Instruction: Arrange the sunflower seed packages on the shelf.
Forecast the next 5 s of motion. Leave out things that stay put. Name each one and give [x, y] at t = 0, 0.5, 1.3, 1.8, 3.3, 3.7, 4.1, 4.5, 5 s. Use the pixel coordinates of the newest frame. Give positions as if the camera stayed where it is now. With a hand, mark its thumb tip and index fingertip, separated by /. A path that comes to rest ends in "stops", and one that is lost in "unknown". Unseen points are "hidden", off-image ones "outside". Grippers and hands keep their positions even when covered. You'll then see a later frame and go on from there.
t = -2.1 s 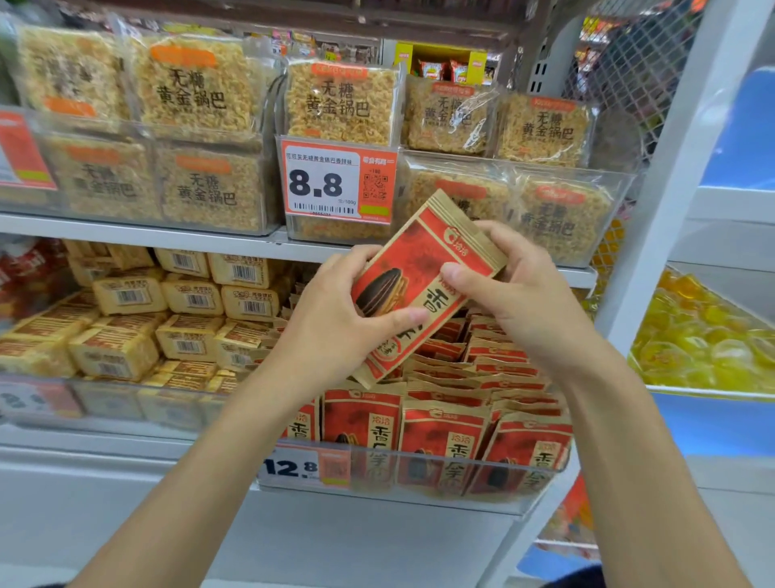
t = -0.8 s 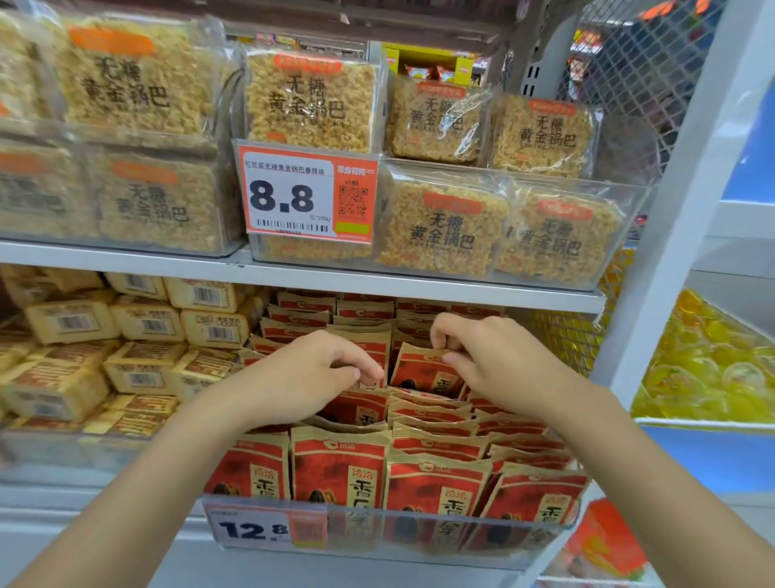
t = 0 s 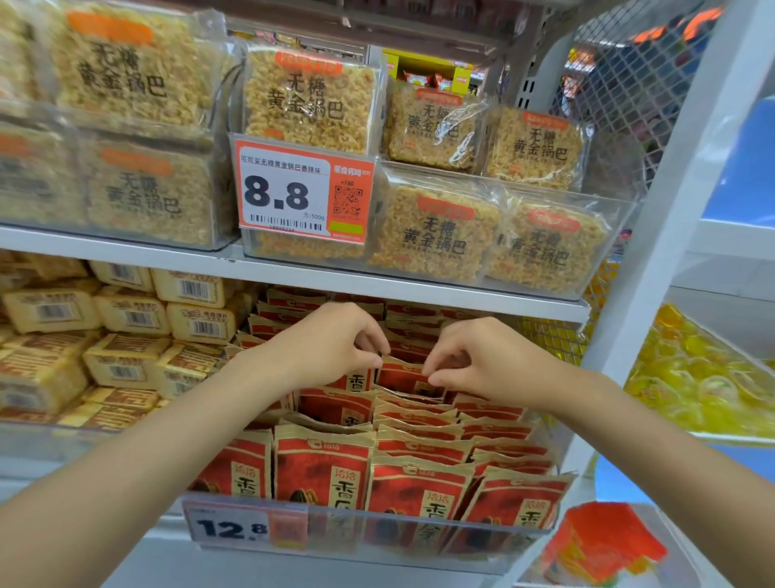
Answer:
red and tan sunflower seed packet: hidden hidden hidden hidden [338, 349] [304, 315] [277, 305] [295, 305] [337, 370]
left hand: [387, 361]/[395, 352] [386, 342]/[393, 341] [371, 340]/[389, 342] [374, 354]/[397, 353] [306, 280]/[327, 341] [252, 265]/[300, 324] [316, 273]/[311, 251] [282, 290]/[302, 270] [322, 360]/[362, 342]
right hand: [423, 379]/[419, 378] [412, 374]/[403, 371] [420, 360]/[437, 385] [423, 342]/[418, 337] [342, 343]/[346, 324] [303, 424]/[313, 340] [286, 425]/[313, 299] [288, 418]/[343, 274] [407, 318]/[382, 312]

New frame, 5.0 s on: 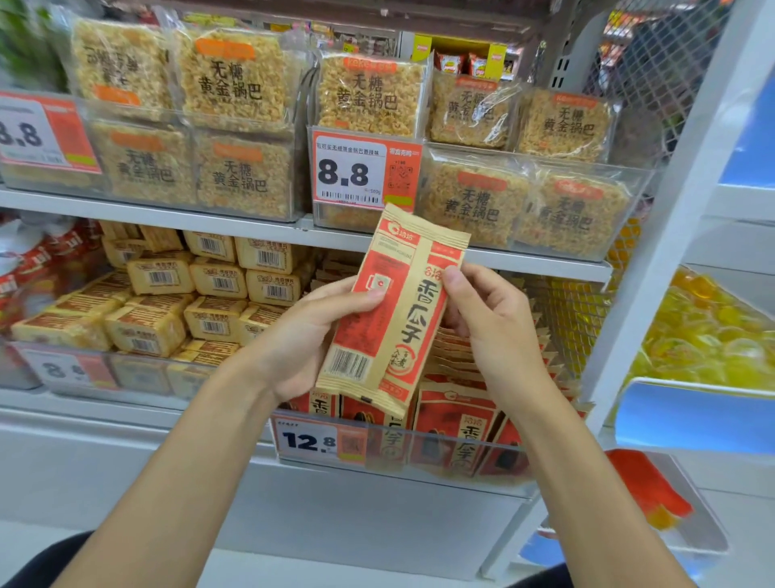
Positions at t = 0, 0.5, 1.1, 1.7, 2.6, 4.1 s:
red and tan sunflower seed packet: [395, 310] [415, 292] [483, 287] [456, 299] [452, 318] hidden
left hand: [386, 297]/[414, 288] [432, 286]/[428, 303] [391, 304]/[406, 287] [401, 300]/[420, 275] [401, 294]/[440, 274] [424, 290]/[429, 273]
right hand: [450, 270]/[428, 268] [491, 229]/[438, 239] [506, 272]/[499, 262] [479, 286]/[467, 289] [471, 304]/[448, 293] [475, 272]/[462, 260]

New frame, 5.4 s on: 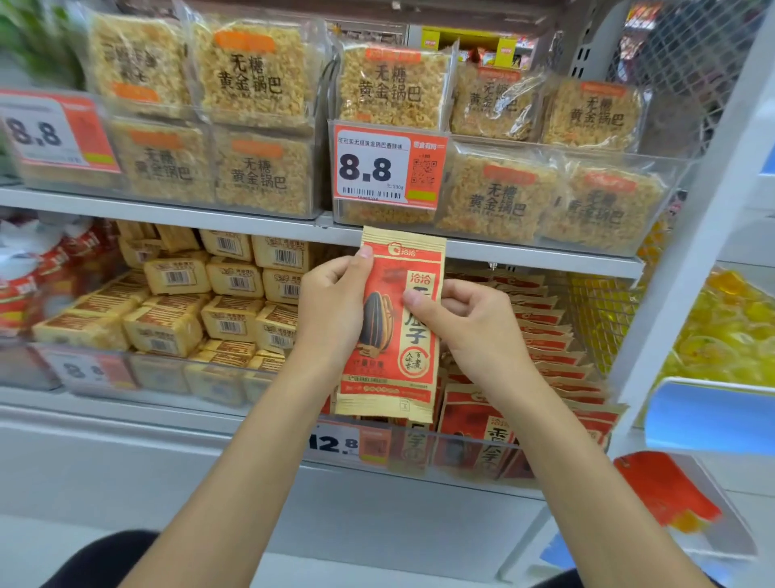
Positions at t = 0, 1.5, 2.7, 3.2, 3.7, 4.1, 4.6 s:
red and tan sunflower seed packet: [392, 324] [402, 280] [453, 309] [469, 271] [499, 289] [476, 311] [469, 305]
left hand: [370, 246]/[393, 279] [379, 251]/[389, 247] [446, 300]/[462, 335] [457, 297]/[445, 266] [417, 303]/[440, 293] [420, 292]/[439, 282] [424, 296]/[445, 288]
right hand: [407, 296]/[406, 299] [398, 337]/[432, 273] [524, 231]/[464, 240] [498, 259]/[496, 226] [529, 278]/[522, 264] [497, 303]/[485, 300] [495, 291]/[468, 269]

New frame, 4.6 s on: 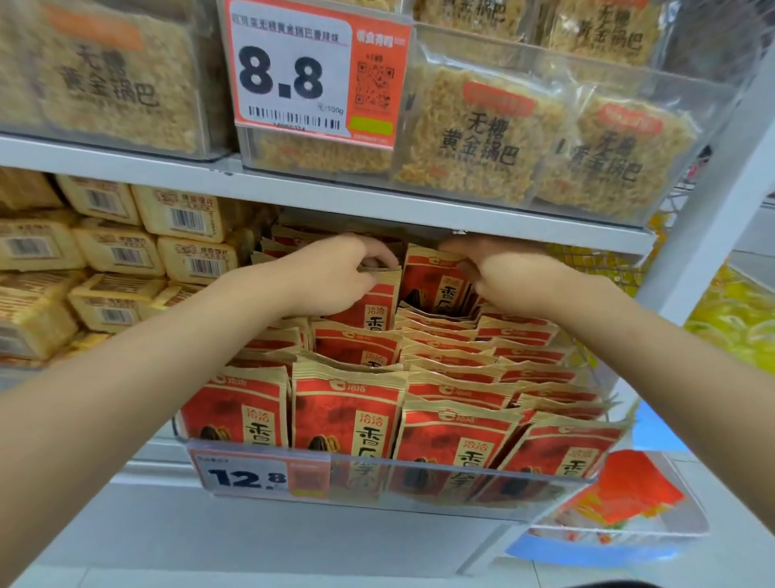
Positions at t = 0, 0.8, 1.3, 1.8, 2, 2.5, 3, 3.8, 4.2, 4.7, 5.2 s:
red and tan sunflower seed packet: hidden hidden hidden hidden hidden hidden [438, 270] [374, 259] [345, 271] [346, 245] [360, 176]
left hand: [378, 274]/[405, 263] [377, 270]/[423, 243] [374, 266]/[424, 232] [370, 267]/[412, 238] [378, 269]/[419, 255] [365, 279]/[416, 267] [358, 284]/[416, 269] [358, 193]/[382, 246] [326, 182]/[331, 259] [288, 176]/[346, 226] [327, 149]/[300, 145]
right hand: [466, 268]/[434, 240] [439, 308]/[434, 299] [454, 275]/[445, 280] [466, 268]/[434, 261] [467, 271]/[436, 269] [433, 268]/[430, 262] [456, 260]/[447, 264] [434, 157]/[439, 168] [382, 246]/[367, 254] [349, 333]/[372, 264] [367, 313]/[385, 214]

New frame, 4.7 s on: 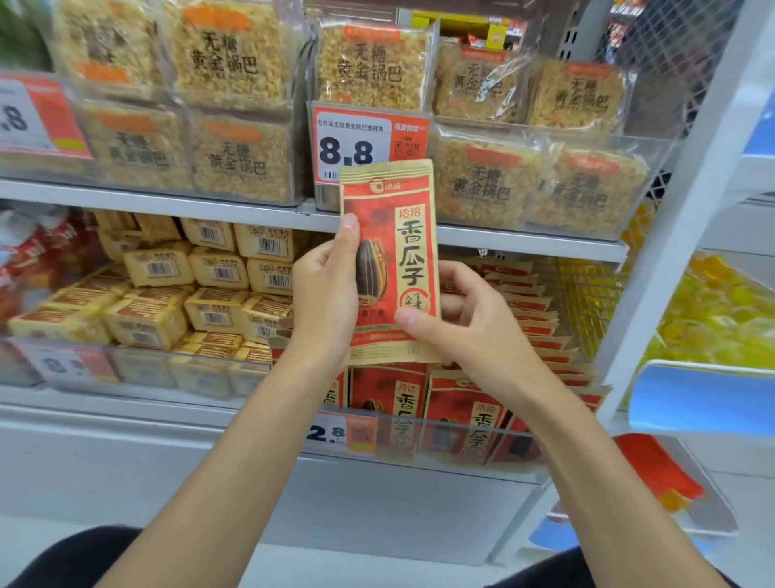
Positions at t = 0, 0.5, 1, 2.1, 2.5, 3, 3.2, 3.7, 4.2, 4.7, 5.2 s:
red and tan sunflower seed packet: [390, 262] [399, 219] [409, 251] [435, 296] [450, 271] [463, 238] [494, 256] [499, 272] [472, 267] [475, 272] [462, 272]
left hand: [352, 219]/[389, 249] [380, 207]/[360, 200] [368, 232]/[401, 233] [392, 256]/[444, 280] [460, 268]/[453, 282] [455, 275]/[438, 220] [431, 288]/[425, 239] [427, 275]/[434, 259] [430, 289]/[442, 282] [426, 292]/[438, 275] [429, 289]/[429, 247]
right hand: [394, 316]/[407, 274] [405, 305]/[415, 242] [389, 316]/[436, 221] [484, 258]/[467, 263] [520, 211]/[462, 217] [487, 255]/[483, 240] [519, 258]/[506, 236] [532, 286]/[523, 253] [510, 274]/[491, 258] [500, 272]/[505, 284] [471, 270]/[462, 262]

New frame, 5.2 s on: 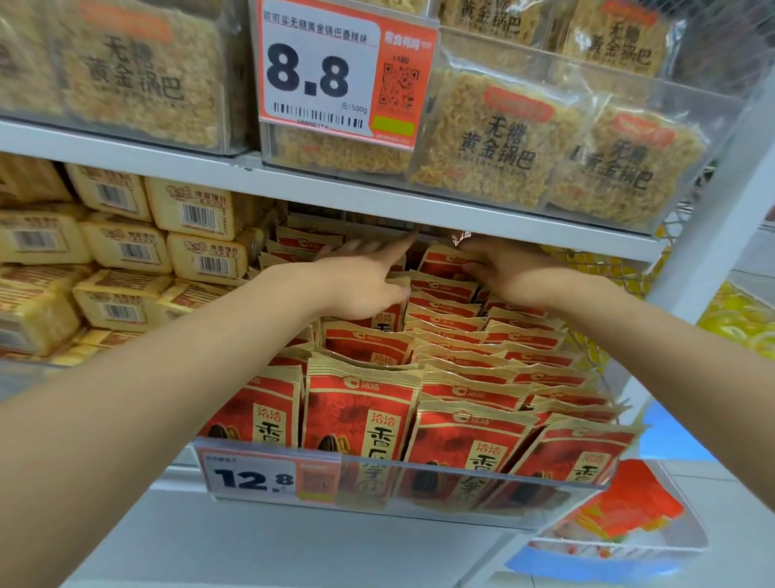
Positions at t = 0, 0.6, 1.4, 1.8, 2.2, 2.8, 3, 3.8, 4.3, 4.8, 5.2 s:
red and tan sunflower seed packet: [451, 264] [438, 274] [438, 274] hidden hidden hidden hidden hidden hidden hidden hidden
red and tan sunflower seed packet: hidden hidden [433, 254] [447, 259] [423, 236] [370, 297] [408, 302] [412, 212] [409, 139] [428, 269] [432, 301]
left hand: [412, 283]/[413, 231] [424, 287]/[418, 251] [424, 280]/[420, 258] [420, 295]/[413, 265] [378, 123]/[435, 201] [356, 189]/[389, 252] [410, 224]/[422, 283] [406, 169]/[372, 273] [423, 158]/[375, 88] [420, 263]/[449, 250] [404, 278]/[458, 320]
right hand: [462, 262]/[450, 253] [434, 267]/[424, 275] [445, 243]/[448, 243] [484, 277]/[471, 268] [487, 105]/[463, 90] [426, 220]/[405, 252] [466, 224]/[443, 275] [405, 308]/[404, 248] [388, 316]/[401, 188] [454, 274]/[458, 194] [491, 244]/[474, 215]

